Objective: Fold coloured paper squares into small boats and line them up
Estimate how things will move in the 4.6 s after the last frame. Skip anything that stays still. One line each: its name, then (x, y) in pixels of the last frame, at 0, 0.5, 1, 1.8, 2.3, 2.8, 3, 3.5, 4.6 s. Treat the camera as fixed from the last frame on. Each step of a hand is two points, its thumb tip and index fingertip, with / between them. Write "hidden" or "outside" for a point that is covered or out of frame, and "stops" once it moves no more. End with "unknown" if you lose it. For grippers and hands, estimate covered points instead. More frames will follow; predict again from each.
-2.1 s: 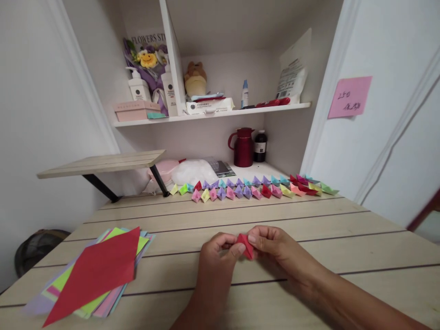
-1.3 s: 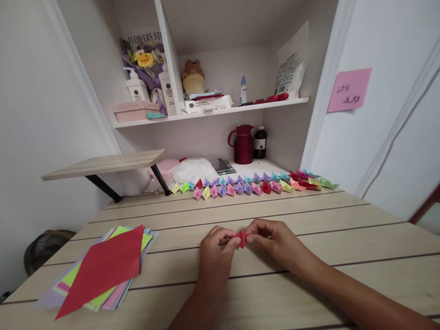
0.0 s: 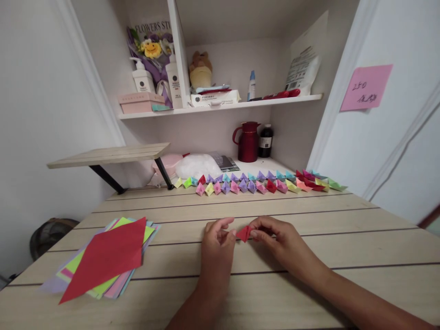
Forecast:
small folded red paper: (244, 234) (245, 239) (241, 238) (246, 239) (247, 243) (247, 243) (247, 243) (248, 244) (244, 248)
left hand: (234, 232)/(234, 221) (238, 242)/(241, 235) (234, 242)/(237, 232) (239, 237)/(244, 241) (240, 238)/(245, 243) (241, 238)/(244, 238) (241, 239)/(245, 241) (240, 241)/(244, 246) (235, 244)/(239, 246)
right hand: (253, 231)/(250, 239) (254, 236)/(249, 239) (253, 238)/(245, 227) (247, 242)/(243, 242) (251, 235)/(248, 241) (250, 232)/(249, 239) (249, 233)/(249, 241) (250, 234)/(248, 241) (248, 256)/(252, 253)

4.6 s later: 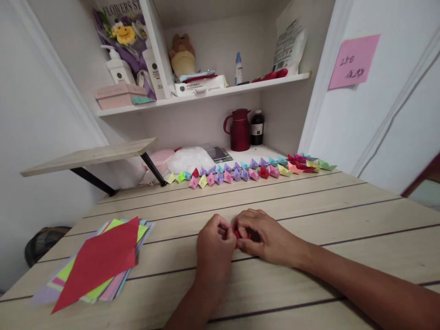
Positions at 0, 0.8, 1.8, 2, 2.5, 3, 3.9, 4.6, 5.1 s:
left hand: (229, 233)/(233, 234) (229, 236)/(231, 235) (225, 245)/(237, 229) (226, 245)/(236, 241) (231, 244)/(238, 235) (230, 245)/(236, 241) (236, 241)/(238, 238) (235, 242)/(242, 237) (235, 242)/(243, 239)
right hand: (242, 243)/(246, 240) (245, 238)/(239, 236) (246, 234)/(244, 238) (246, 234)/(242, 238) (246, 232)/(242, 236) (244, 235)/(241, 238) (251, 233)/(242, 235) (258, 233)/(245, 232) (257, 233)/(251, 235)

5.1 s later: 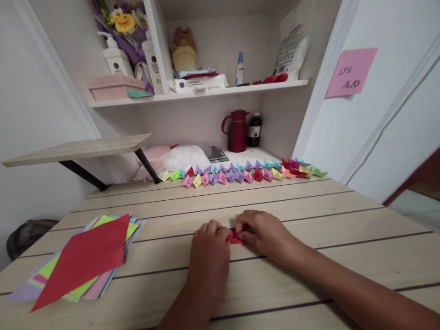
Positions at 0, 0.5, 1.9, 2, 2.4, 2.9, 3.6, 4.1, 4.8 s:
small folded red paper: (234, 237) (235, 238) (234, 243) (235, 242) (232, 235) (235, 229) (234, 224) (233, 228) (235, 228)
left hand: (224, 244)/(232, 241) (223, 247)/(236, 242) (225, 247)/(232, 241) (225, 248)/(232, 240) (228, 245)/(230, 242) (227, 238)/(230, 243) (228, 232)/(227, 239) (226, 226)/(216, 211) (231, 235)/(230, 239)
right hand: (247, 235)/(240, 237) (247, 238)/(235, 234) (243, 244)/(235, 244) (247, 249)/(235, 243) (244, 237)/(241, 236) (238, 238)/(244, 234) (236, 227)/(244, 221) (236, 226)/(239, 216) (235, 234)/(233, 228)

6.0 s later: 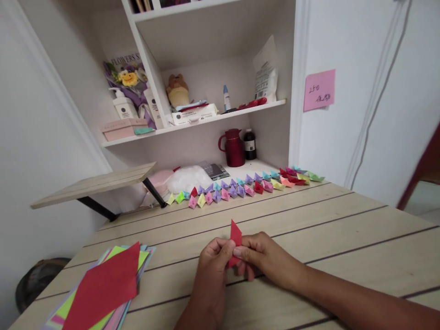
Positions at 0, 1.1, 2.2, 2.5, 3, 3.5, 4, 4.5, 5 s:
small folded red paper: (235, 242) (250, 262) (235, 239) (237, 244) (236, 237) (237, 247) (239, 247) (247, 250) (249, 248)
left hand: (235, 239)/(239, 253) (254, 257)/(247, 266) (228, 247)/(230, 254) (231, 247)/(233, 248) (226, 239)/(232, 251) (229, 262)/(231, 241) (231, 258)/(238, 248) (240, 259)/(243, 266) (237, 256)/(242, 268)
right hand: (233, 250)/(238, 267) (238, 238)/(256, 253) (242, 245)/(236, 235) (242, 241)/(243, 248) (244, 233)/(246, 237) (250, 242)/(244, 236) (248, 235)/(249, 241) (248, 240)/(246, 238) (254, 245)/(252, 242)

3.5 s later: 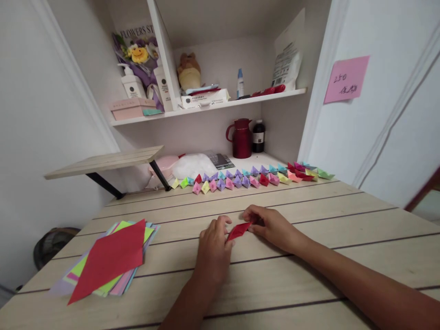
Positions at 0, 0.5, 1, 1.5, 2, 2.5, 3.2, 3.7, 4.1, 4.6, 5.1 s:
small folded red paper: (238, 231) (240, 231) (248, 235) (250, 233) (248, 236) (250, 238) (251, 239) (249, 237) (251, 241) (253, 241) (246, 234)
left hand: (229, 244)/(233, 225) (231, 240)/(239, 232) (240, 242)/(243, 248) (237, 238)/(241, 250) (242, 242)/(240, 248) (247, 246)/(246, 255) (241, 240)/(247, 245) (242, 248)/(244, 246) (248, 249)/(248, 249) (249, 249)/(248, 251) (243, 249)/(246, 244)
right hand: (251, 228)/(246, 222) (250, 221)/(250, 227) (250, 225)/(248, 224) (255, 230)/(253, 227) (255, 235)/(252, 238) (256, 235)/(249, 238) (253, 235)/(249, 239) (251, 233)/(250, 238) (253, 236)/(248, 237) (256, 238)/(250, 238) (258, 228)/(247, 221)

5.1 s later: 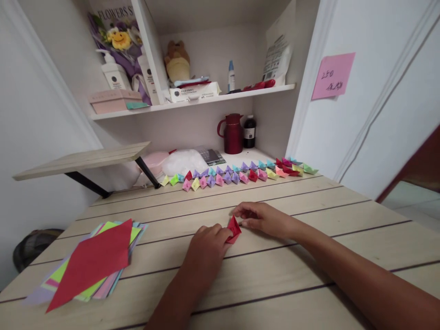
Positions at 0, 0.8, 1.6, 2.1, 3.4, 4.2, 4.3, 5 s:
small folded red paper: (233, 231) (233, 230) (242, 240) (236, 237) (236, 233) stops
left hand: (230, 245)/(233, 241) (231, 246)/(233, 253) (238, 249)/(239, 251) (229, 249)/(235, 237) (236, 245)/(235, 251) (231, 247)/(233, 241) (228, 247)/(228, 238) (232, 241)/(228, 239)
right hand: (244, 225)/(234, 218) (240, 224)/(232, 220) (240, 227)/(237, 232) (238, 210)/(238, 220) (236, 224)/(227, 220) (236, 219)/(229, 213) (237, 220)/(230, 212) (244, 221)/(240, 218)

